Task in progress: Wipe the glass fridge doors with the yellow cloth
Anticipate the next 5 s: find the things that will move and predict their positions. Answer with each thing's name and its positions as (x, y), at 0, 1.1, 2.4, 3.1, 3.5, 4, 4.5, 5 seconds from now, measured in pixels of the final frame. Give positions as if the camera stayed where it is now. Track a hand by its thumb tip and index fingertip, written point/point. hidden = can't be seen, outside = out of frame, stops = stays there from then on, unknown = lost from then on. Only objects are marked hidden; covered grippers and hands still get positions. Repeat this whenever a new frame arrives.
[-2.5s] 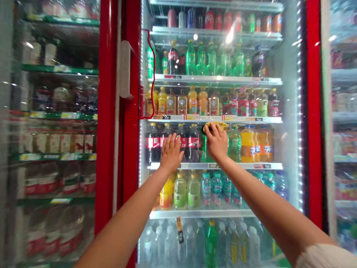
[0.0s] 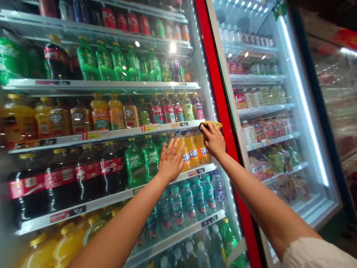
yellow cloth with black edge: (210, 126) (225, 112) (187, 126) (172, 121) (137, 137) (102, 129) (80, 122) (10, 146)
left hand: (183, 159)/(185, 143) (201, 150)/(202, 136) (169, 154)/(168, 137) (133, 165)/(129, 147) (108, 175)/(106, 156) (83, 184)/(81, 164) (42, 197)/(37, 174) outside
right hand: (205, 138)/(200, 126) (217, 119)/(217, 109) (189, 137)/(178, 131) (168, 129)/(162, 125) (137, 148)/(129, 148) (96, 144)/(89, 135) (66, 138)/(66, 123) (2, 167)/outside

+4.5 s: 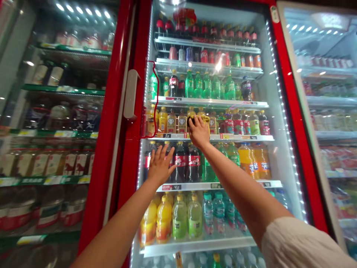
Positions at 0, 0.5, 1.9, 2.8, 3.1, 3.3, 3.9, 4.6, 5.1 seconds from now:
yellow cloth with black edge: (198, 121) (167, 130) (192, 132) (253, 122) (261, 124) (268, 125) (292, 127) (298, 119) (293, 114)
left hand: (175, 164)/(174, 149) (155, 164)/(154, 147) (155, 163)/(153, 150) (221, 154)/(225, 141) (247, 158)/(254, 144) (258, 153)/(264, 137) (271, 139)/(278, 123) (270, 135)/(281, 127) (270, 136)/(277, 125)
right hand: (190, 129)/(189, 120) (164, 140)/(157, 135) (186, 140)/(181, 131) (245, 126)/(239, 121) (256, 132)/(252, 124) (264, 128)/(261, 119) (283, 135)/(279, 127) (288, 125)/(292, 117) (281, 124)/(285, 112)

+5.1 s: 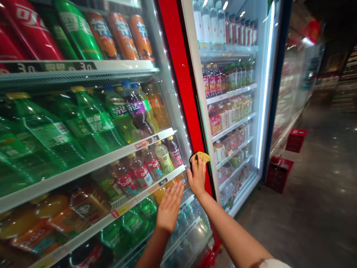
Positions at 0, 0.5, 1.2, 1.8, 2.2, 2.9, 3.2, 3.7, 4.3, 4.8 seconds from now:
yellow cloth with black edge: (200, 158) (184, 168) (181, 179) (175, 187) (145, 225) (118, 238) outside outside outside outside
left hand: (179, 202)/(185, 186) (164, 226)/(169, 203) (135, 256)/(143, 222) outside/(108, 243) outside outside outside outside outside unknown
right hand: (190, 171)/(193, 158) (182, 188)/(174, 172) (190, 194)/(172, 185) (174, 209)/(164, 188) (154, 244)/(129, 237) (115, 264)/(97, 242) outside outside outside outside

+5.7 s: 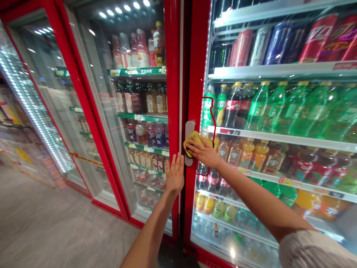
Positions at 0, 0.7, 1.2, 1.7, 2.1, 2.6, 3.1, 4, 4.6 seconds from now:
yellow cloth with black edge: (197, 144) (196, 147) (207, 146) (208, 147) (204, 136) (204, 165) (212, 161) (247, 166) (259, 164)
left hand: (180, 171)/(183, 155) (179, 169)/(182, 153) (183, 170)/(188, 155) (186, 168)/(191, 153) (187, 168)/(191, 153) (186, 173)/(192, 158) (191, 170)/(197, 157) (206, 168)/(213, 155) (229, 170)/(238, 157)
right hand: (194, 154)/(183, 153) (194, 159)/(185, 156) (205, 156)/(197, 153) (204, 158)/(198, 155) (198, 148)/(190, 145) (200, 176)/(193, 172) (206, 168)/(199, 162) (238, 174)/(236, 161) (253, 174)/(249, 160)

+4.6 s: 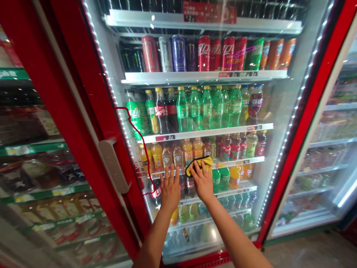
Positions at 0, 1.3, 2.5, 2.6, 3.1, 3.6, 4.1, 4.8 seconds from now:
yellow cloth with black edge: (199, 165) (237, 160) (251, 160) (252, 152) (260, 149) (275, 149) (281, 145) (290, 151)
left hand: (175, 182)/(178, 167) (201, 178)/(204, 162) (225, 177)/(229, 161) (228, 176)/(230, 161) (236, 173)/(240, 158) (244, 172)/(249, 159) (246, 171)/(250, 159) (254, 168)/(265, 157)
right hand: (197, 176)/(190, 165) (230, 171)/(230, 158) (248, 171)/(242, 158) (251, 164)/(242, 154) (258, 162)/(251, 150) (269, 160)/(266, 149) (274, 156)/(272, 142) (281, 157)/(289, 145)

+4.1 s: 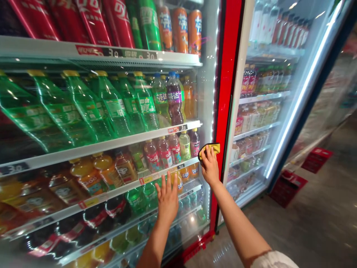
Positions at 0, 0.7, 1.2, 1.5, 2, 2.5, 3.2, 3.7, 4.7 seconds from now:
yellow cloth with black edge: (209, 151) (218, 156) (220, 143) (222, 134) (217, 138) (209, 140) (187, 149) (177, 150) (151, 164)
left hand: (173, 191)/(177, 175) (184, 183)/(193, 168) (193, 174)/(202, 162) (192, 171)/(203, 160) (190, 168)/(196, 154) (181, 173)/(186, 158) (166, 181)/(168, 165) (158, 188)/(158, 170) (122, 201)/(111, 180)
right hand: (205, 164)/(200, 150) (212, 163)/(217, 150) (213, 152)/(216, 138) (215, 143)/(217, 128) (211, 150)/(208, 136) (205, 153)/(199, 140) (184, 163)/(177, 149) (174, 165)/(166, 152) (144, 180)/(136, 162)

